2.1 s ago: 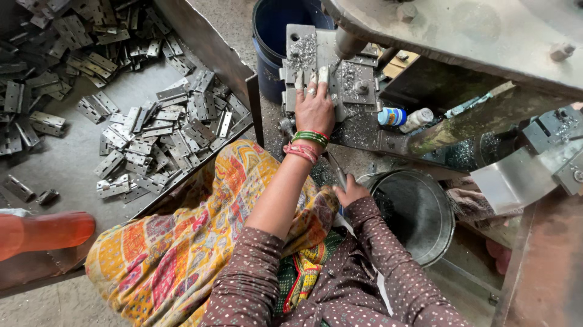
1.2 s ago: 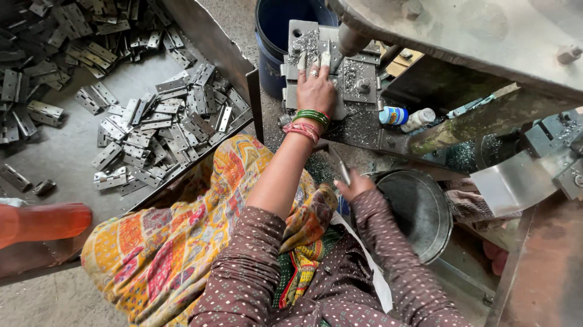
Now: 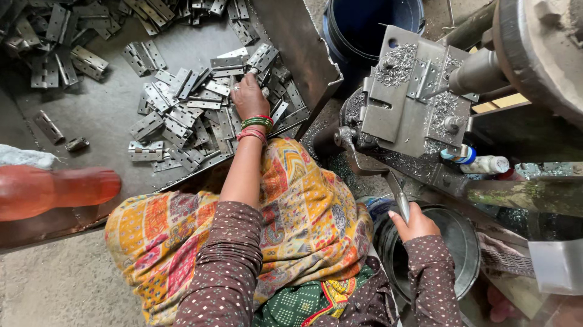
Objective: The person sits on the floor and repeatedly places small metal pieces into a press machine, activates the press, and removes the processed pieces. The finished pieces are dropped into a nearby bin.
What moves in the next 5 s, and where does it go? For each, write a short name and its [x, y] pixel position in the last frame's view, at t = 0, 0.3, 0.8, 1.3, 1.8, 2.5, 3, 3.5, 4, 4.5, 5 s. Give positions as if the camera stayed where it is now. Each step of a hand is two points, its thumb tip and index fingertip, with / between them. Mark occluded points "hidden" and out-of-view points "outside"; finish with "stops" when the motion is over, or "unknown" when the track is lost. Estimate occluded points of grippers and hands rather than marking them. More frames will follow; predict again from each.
metal press lever handle: [400, 200] [395, 197] [384, 190] [391, 187] [377, 193] [386, 189] [385, 189] [387, 190] [387, 192] [378, 195] [381, 192]
steel hinge: [242, 84] [252, 97] [404, 122] [406, 109] [405, 104] [410, 85] [410, 94] [418, 126] [397, 122] [407, 99] [408, 95]
left hand: [257, 86]/[253, 71] [268, 92]/[261, 82] [397, 157]/[411, 133] [397, 132]/[393, 126] [397, 128]/[393, 121] [398, 114]/[396, 110] [399, 119]/[391, 123] [413, 143]/[417, 134] [391, 153]/[390, 134] [400, 119]/[399, 109] [397, 124]/[392, 120]
right hand: [391, 213]/[408, 212] [386, 211]/[403, 209] [376, 206]/[396, 202] [379, 206]/[402, 199] [366, 208]/[386, 199] [376, 206]/[396, 205] [376, 204]/[392, 206] [376, 205]/[393, 202] [375, 205]/[394, 201] [371, 205]/[382, 205] [372, 205]/[387, 204]

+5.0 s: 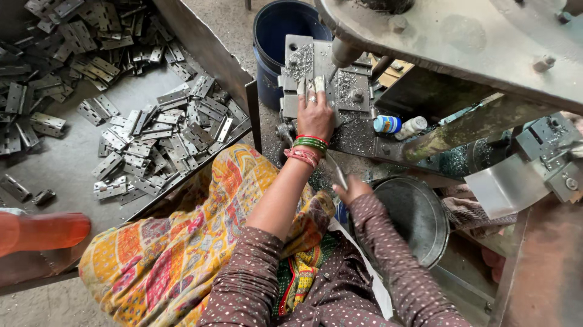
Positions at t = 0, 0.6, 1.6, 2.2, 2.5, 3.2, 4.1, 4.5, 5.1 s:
metal press lever handle: [337, 174] [337, 176] [347, 170] [354, 167] [351, 166] [340, 168] [334, 179] [341, 169] [341, 171]
steel hinge: [324, 82] [325, 73] [322, 59] stops
steel hinge: hidden hidden hidden [179, 120] [177, 131] [324, 107] [323, 87] [323, 78] [324, 68]
left hand: [325, 107]/[321, 106] [325, 91]/[322, 93] [291, 116]/[287, 100] [196, 116]/[197, 114] [185, 133]/[185, 118] [330, 130]/[342, 111] [322, 106]/[319, 99] [325, 96]/[323, 92] [321, 89]/[320, 91]
right hand: [332, 187]/[347, 183] [335, 187]/[347, 182] [341, 187]/[357, 184] [349, 183]/[365, 178] [346, 182]/[362, 177] [336, 182]/[352, 177] [331, 189]/[342, 186] [335, 185]/[354, 180] [334, 188]/[351, 186]

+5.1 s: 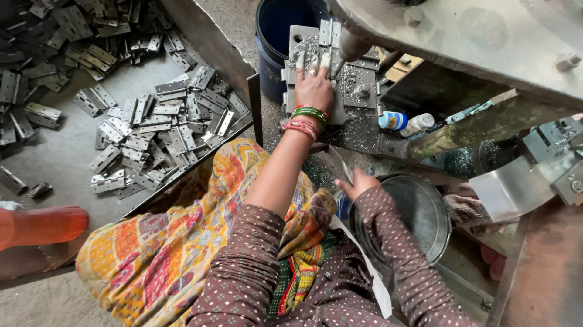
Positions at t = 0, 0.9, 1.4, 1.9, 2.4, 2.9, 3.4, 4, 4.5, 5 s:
metal press lever handle: [343, 167] [343, 166] [341, 166] [336, 174] [342, 170] [342, 165] [348, 164] [355, 162] [349, 164] [342, 166]
steel hinge: [330, 62] [331, 95] [323, 98] [326, 80] [329, 68] [329, 62] [329, 55] stops
steel hinge: hidden hidden hidden hidden hidden hidden hidden [198, 145] [212, 115] [326, 98]
left hand: [326, 84]/[325, 85] [334, 110]/[335, 100] [325, 119]/[321, 105] [326, 105]/[325, 101] [329, 87]/[325, 86] [328, 91]/[325, 90] [282, 114]/[279, 96] [212, 148]/[214, 142] [214, 130]/[219, 114] [324, 123]/[321, 111]
right hand: [336, 185]/[354, 183] [335, 180]/[354, 174] [334, 181]/[353, 171] [334, 187]/[345, 183] [337, 183]/[352, 173] [335, 183]/[352, 180] [344, 181]/[358, 172] [349, 178]/[366, 176] [344, 179]/[360, 174] [337, 181]/[357, 173]

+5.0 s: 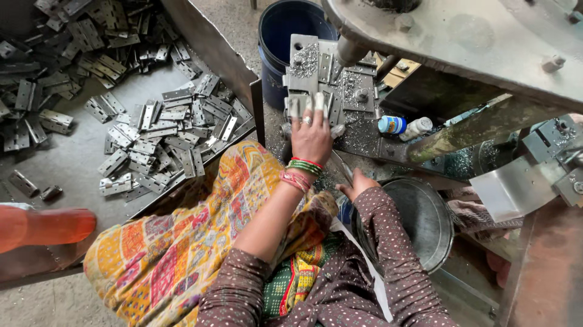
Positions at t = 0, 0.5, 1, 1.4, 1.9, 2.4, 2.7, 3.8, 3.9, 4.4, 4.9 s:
metal press lever handle: [343, 170] [346, 168] [346, 167] [339, 179] [339, 178] [337, 180] [344, 170] [345, 169] [345, 170] [339, 176] [338, 177]
steel hinge: [326, 104] [328, 91] [328, 89] [329, 86] [330, 77] [329, 65] [333, 104] [331, 102] [331, 94] [327, 85] [327, 78]
left hand: [325, 127]/[322, 116] [331, 108]/[326, 107] [330, 109]/[325, 107] [330, 111]/[327, 114] [328, 102]/[325, 102] [326, 91]/[325, 92] [329, 122]/[326, 120] [332, 125]/[329, 113] [331, 113]/[328, 107] [328, 109]/[326, 106] [327, 108]/[324, 107]
right hand: [338, 185]/[358, 177] [339, 183]/[358, 178] [338, 182]/[359, 177] [333, 190]/[349, 181] [334, 193]/[348, 186] [331, 190]/[346, 182] [338, 183]/[357, 180] [336, 183]/[357, 178] [338, 183]/[357, 178] [333, 190]/[349, 181] [333, 192]/[348, 186]

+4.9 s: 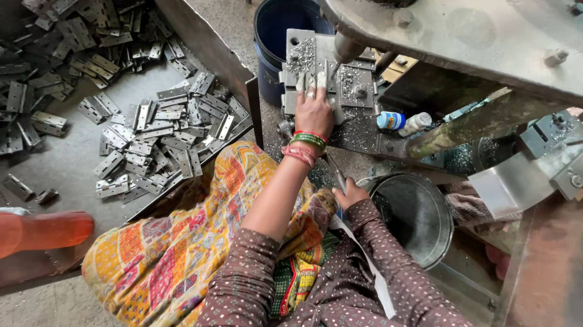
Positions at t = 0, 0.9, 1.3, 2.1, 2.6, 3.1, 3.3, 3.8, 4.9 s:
metal press lever handle: [337, 174] [352, 161] [352, 162] [345, 161] [340, 173] [338, 175] [338, 176] [337, 175] [341, 165]
steel hinge: [325, 74] [326, 56] [326, 56] [326, 56] [326, 56] [326, 56] [326, 56] [326, 56] hidden
steel hinge: hidden hidden [190, 147] [328, 96] [327, 84] [327, 82] [327, 81] [327, 71] [334, 119]
left hand: [326, 105]/[322, 103] [226, 143]/[212, 132] [199, 151]/[199, 147] [327, 117]/[324, 109] [326, 104]/[322, 98] [328, 101]/[323, 97] [329, 103]/[325, 102] [325, 94]/[322, 95] [328, 133]/[330, 119]
right hand: [333, 189]/[348, 183] [346, 178]/[363, 176] [346, 178]/[362, 174] [337, 179]/[358, 172] [335, 187]/[350, 178] [334, 186]/[347, 181] [333, 188]/[346, 181] [333, 188]/[346, 184] [335, 180]/[353, 175]

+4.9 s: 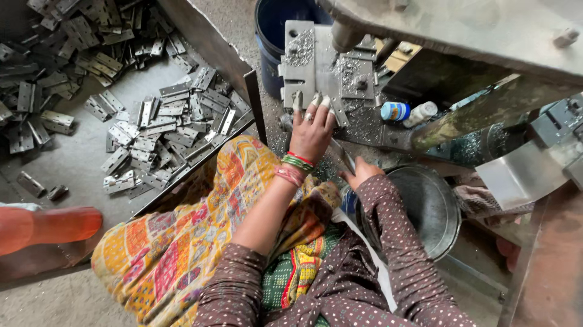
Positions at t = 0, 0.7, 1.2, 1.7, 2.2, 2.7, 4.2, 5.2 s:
metal press lever handle: [344, 158] [345, 158] [342, 168] [343, 163] [347, 158] [345, 159] [362, 151] [348, 153]
steel hinge: [335, 111] [328, 90] [326, 80] [327, 77] [325, 65] [327, 61] [326, 48] [326, 48]
steel hinge: hidden hidden hidden hidden hidden hidden [165, 134] [228, 86]
left hand: [329, 125]/[330, 111] [325, 113]/[319, 100] [327, 99]/[326, 93] [324, 97]/[324, 97] [324, 89]/[323, 89] [324, 94]/[323, 95] [174, 134]/[166, 128] [238, 74]/[229, 66]
right hand: [339, 173]/[357, 168] [337, 173]/[357, 167] [337, 179]/[352, 176] [336, 177]/[354, 168] [341, 174]/[359, 171] [340, 178]/[358, 172] [356, 168]/[374, 166] [344, 169]/[362, 164]

